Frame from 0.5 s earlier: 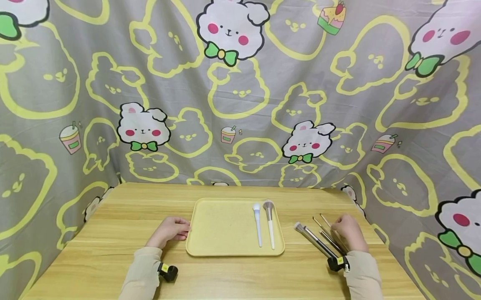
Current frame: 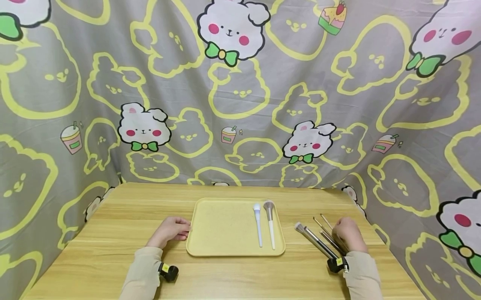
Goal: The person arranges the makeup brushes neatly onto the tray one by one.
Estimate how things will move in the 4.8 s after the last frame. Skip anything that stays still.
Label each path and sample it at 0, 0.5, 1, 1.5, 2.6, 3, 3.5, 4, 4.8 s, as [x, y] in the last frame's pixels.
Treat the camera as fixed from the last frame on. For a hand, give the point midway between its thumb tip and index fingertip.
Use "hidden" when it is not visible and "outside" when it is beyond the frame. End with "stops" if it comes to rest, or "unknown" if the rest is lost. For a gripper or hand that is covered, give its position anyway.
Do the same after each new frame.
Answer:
thin beige detail brush: [331, 225] [332, 226] [332, 226] [332, 224] [314, 212] [303, 212] [284, 211] [267, 212] [248, 219]
right hand: [342, 234] [341, 233] [340, 232] [339, 229] [318, 217] [304, 212] [285, 210] [267, 210] [249, 216]

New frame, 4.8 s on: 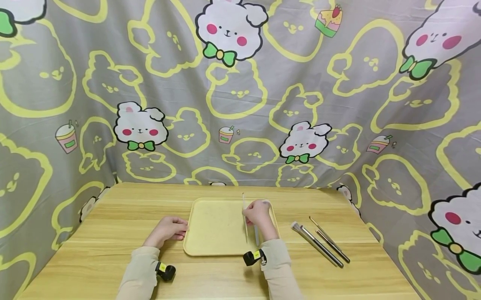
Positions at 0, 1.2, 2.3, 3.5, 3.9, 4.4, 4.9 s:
thin beige detail brush: [245, 218] [246, 223] [244, 226] stops

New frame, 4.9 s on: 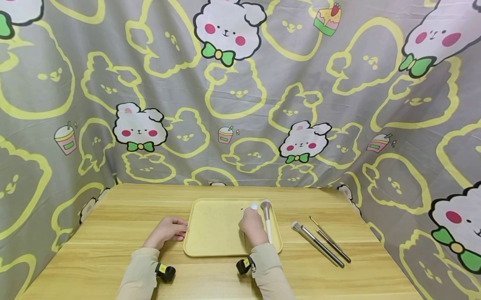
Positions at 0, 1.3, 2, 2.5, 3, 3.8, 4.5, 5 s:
right hand: [245, 225] [253, 207] [268, 205] [284, 210] [296, 221] [307, 236] stops

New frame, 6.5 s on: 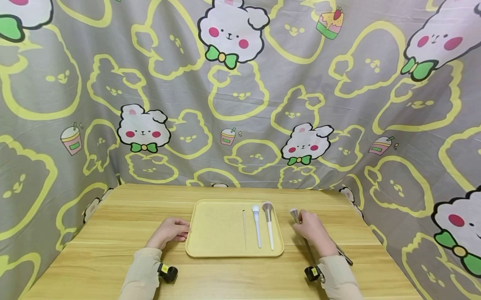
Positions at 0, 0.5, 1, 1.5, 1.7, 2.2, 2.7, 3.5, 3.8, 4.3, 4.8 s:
olive-handled makeup brush with gray bristles: [305, 235] [295, 231] [281, 226] [262, 224] [257, 222] [246, 222] [238, 223] [236, 225] stops
right hand: [300, 226] [291, 218] [278, 213] [262, 209] [257, 208] [246, 207] [238, 210] [238, 215] stops

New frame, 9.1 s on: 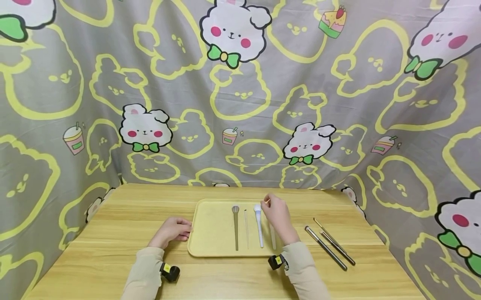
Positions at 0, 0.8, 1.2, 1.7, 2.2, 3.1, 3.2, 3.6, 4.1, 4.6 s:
dark-handled makeup brush with silver ferrule: [325, 247] [325, 247] [325, 247] [325, 247] [325, 247] [326, 244] [326, 244] [325, 243] [322, 240] [321, 238]
right hand: [264, 204] [289, 211] [299, 216] [312, 227] [316, 234] [316, 235] [316, 236] [315, 233] [312, 227] [311, 224]

